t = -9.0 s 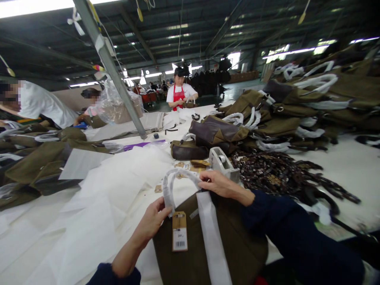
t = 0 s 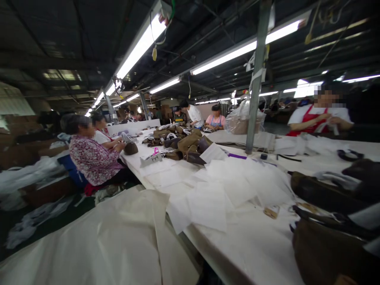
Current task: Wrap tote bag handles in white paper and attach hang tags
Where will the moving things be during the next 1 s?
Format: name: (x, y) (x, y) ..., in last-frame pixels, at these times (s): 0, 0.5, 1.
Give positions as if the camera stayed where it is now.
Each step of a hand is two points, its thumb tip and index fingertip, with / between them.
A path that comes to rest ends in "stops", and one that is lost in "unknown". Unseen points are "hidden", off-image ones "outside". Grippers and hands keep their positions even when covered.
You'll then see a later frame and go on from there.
large cream paper sheet: (122, 241) (151, 230) (185, 216)

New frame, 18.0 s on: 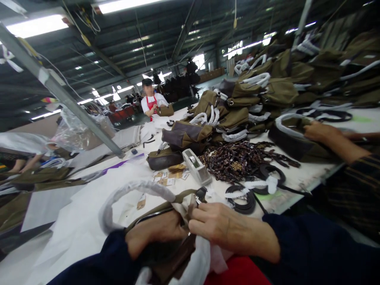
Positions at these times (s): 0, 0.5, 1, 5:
olive tote bag with white-wrapped handles: (169, 241) (151, 240) (150, 262) (160, 234)
right hand: (196, 231)/(197, 235) (179, 248)/(177, 259) (192, 262)/(173, 241) (157, 202)/(158, 205)

